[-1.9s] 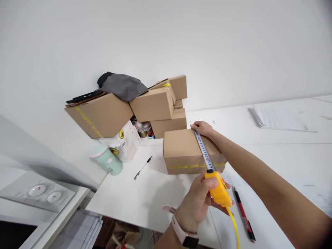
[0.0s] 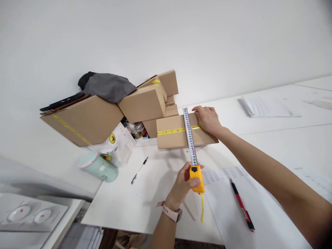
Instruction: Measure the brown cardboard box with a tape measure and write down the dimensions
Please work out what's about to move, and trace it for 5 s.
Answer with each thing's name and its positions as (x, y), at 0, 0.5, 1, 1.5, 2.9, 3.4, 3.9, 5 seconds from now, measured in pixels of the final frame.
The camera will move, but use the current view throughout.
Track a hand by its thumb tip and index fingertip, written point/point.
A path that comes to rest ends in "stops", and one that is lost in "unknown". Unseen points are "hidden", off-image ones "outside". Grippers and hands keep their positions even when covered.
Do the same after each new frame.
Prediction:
brown cardboard box with yellow tape: (185, 131) (186, 131) (186, 131) (185, 144) stops
yellow tape measure: (197, 179) (202, 185) (204, 187) outside (177, 185) (174, 186) stops
red and black pen: (242, 204) (242, 204) (242, 204) (242, 204) (234, 185) (233, 182) stops
left hand: (203, 181)/(201, 168) (209, 192)/(203, 172) (213, 198)/(206, 175) outside/(218, 229) (178, 190)/(175, 174) (232, 214)/(223, 192) stops
right hand: (198, 113)/(192, 111) (196, 115)/(186, 113) (194, 113)/(189, 110) (204, 148)/(199, 143) (233, 184)/(231, 177) (214, 173)/(217, 177) (215, 175)/(226, 184) (216, 176)/(225, 183)

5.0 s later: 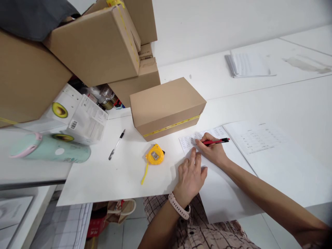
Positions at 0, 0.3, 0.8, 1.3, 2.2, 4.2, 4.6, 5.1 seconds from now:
yellow tape measure: (155, 155) (155, 155) (155, 155) (155, 155) (155, 155) (103, 118) (106, 117) (110, 115)
red and black pen: (213, 142) (213, 142) (213, 141) (214, 141) (219, 141) (213, 157) stops
left hand: (205, 167)/(200, 154) (205, 168)/(199, 154) (205, 167)/(200, 154) (205, 168)/(200, 154) (205, 167)/(200, 153) (97, 109)/(98, 107) unknown
right hand: (196, 140)/(204, 145) (197, 140)/(205, 146) (196, 140)/(204, 145) (196, 139)/(205, 145) (201, 135)/(205, 140) (186, 91)/(189, 92) (183, 92)/(184, 97) (186, 87)/(188, 91)

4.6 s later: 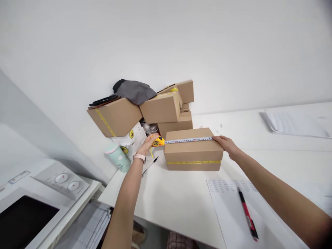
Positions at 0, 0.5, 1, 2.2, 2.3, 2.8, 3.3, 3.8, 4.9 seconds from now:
brown cardboard box with yellow tape: (192, 150) (192, 150) (192, 150) (193, 148) (196, 148) (198, 141) (194, 136) (194, 137) (192, 148)
yellow tape measure: (154, 142) (158, 141) (206, 179) (168, 169) (165, 165) (175, 161) (214, 192) (216, 193) hidden
right hand: (212, 137)/(213, 141) (214, 134)/(216, 137) (189, 127)/(192, 128) (224, 142)/(220, 136) (222, 138)/(220, 129) (211, 121)/(212, 125) (209, 119)/(204, 119) (208, 122)/(198, 120) (202, 140)/(203, 137)

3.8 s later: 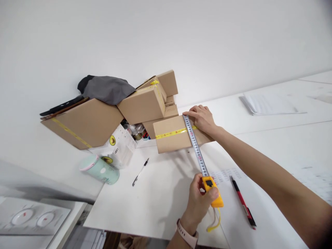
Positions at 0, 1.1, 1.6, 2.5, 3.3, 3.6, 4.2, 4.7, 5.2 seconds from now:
brown cardboard box with yellow tape: (182, 133) (181, 146) (183, 142) stops
yellow tape measure: (212, 192) hidden outside (181, 194) (175, 191) stops
red and black pen: (243, 202) (243, 202) (243, 202) (241, 200) (246, 177) (247, 182) stops
right hand: (195, 115)/(183, 114) (191, 136)/(191, 132) (262, 156)/(235, 144) (240, 193)/(230, 188) (224, 174)/(229, 178) (224, 177)/(236, 185) stops

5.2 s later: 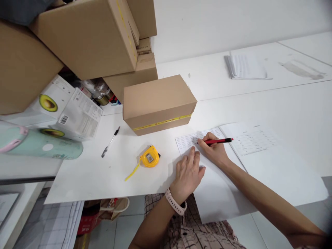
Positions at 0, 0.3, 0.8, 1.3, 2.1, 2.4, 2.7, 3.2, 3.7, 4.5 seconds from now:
yellow tape measure: (150, 157) (150, 157) (150, 157) (150, 157) (152, 157) (163, 160) (161, 156) (86, 110) (107, 107) (104, 108)
red and black pen: (216, 141) (216, 141) (216, 141) (216, 141) (207, 155) (206, 160) stops
left hand: (204, 167)/(198, 153) (204, 167)/(198, 153) (204, 167)/(199, 153) (204, 167)/(199, 153) (158, 162)/(149, 149) (168, 165)/(159, 150) (165, 161)/(156, 142) (75, 97)/(78, 105) (96, 97)/(98, 97) (98, 96)/(106, 104)
right hand: (197, 139)/(205, 145) (197, 140)/(205, 145) (198, 139)/(206, 145) (198, 139)/(206, 145) (208, 145)/(197, 142) (185, 151)/(177, 149) (181, 143)/(184, 151) (195, 74)/(199, 84) (175, 87)/(181, 90) (174, 88)/(179, 93)

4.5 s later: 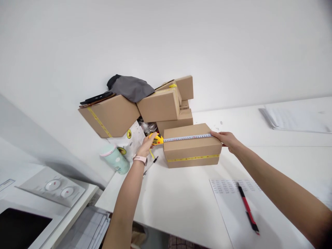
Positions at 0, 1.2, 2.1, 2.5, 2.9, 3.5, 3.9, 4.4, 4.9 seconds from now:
brown cardboard box with yellow tape: (192, 146) (192, 146) (192, 146) (192, 146) (200, 147) (207, 136) (205, 137) stops
yellow tape measure: (157, 139) (210, 179) (215, 176) (177, 178) (169, 169) (180, 151) (219, 194) (224, 202) (226, 205)
left hand: (157, 132)/(158, 137) (209, 168)/(211, 171) (213, 160)/(216, 166) (182, 177)/(173, 167) (172, 164)/(170, 158) (188, 147)/(181, 144) (224, 188)/(221, 180) (233, 199)/(226, 190) (237, 209)/(226, 191)
right hand: (209, 132)/(214, 136) (186, 122)/(190, 125) (188, 123)/(190, 128) (218, 120)/(216, 125) (220, 135)/(221, 127) (225, 115)/(224, 121) (225, 121)/(216, 117) (220, 123)/(207, 119) (218, 121)/(210, 117)

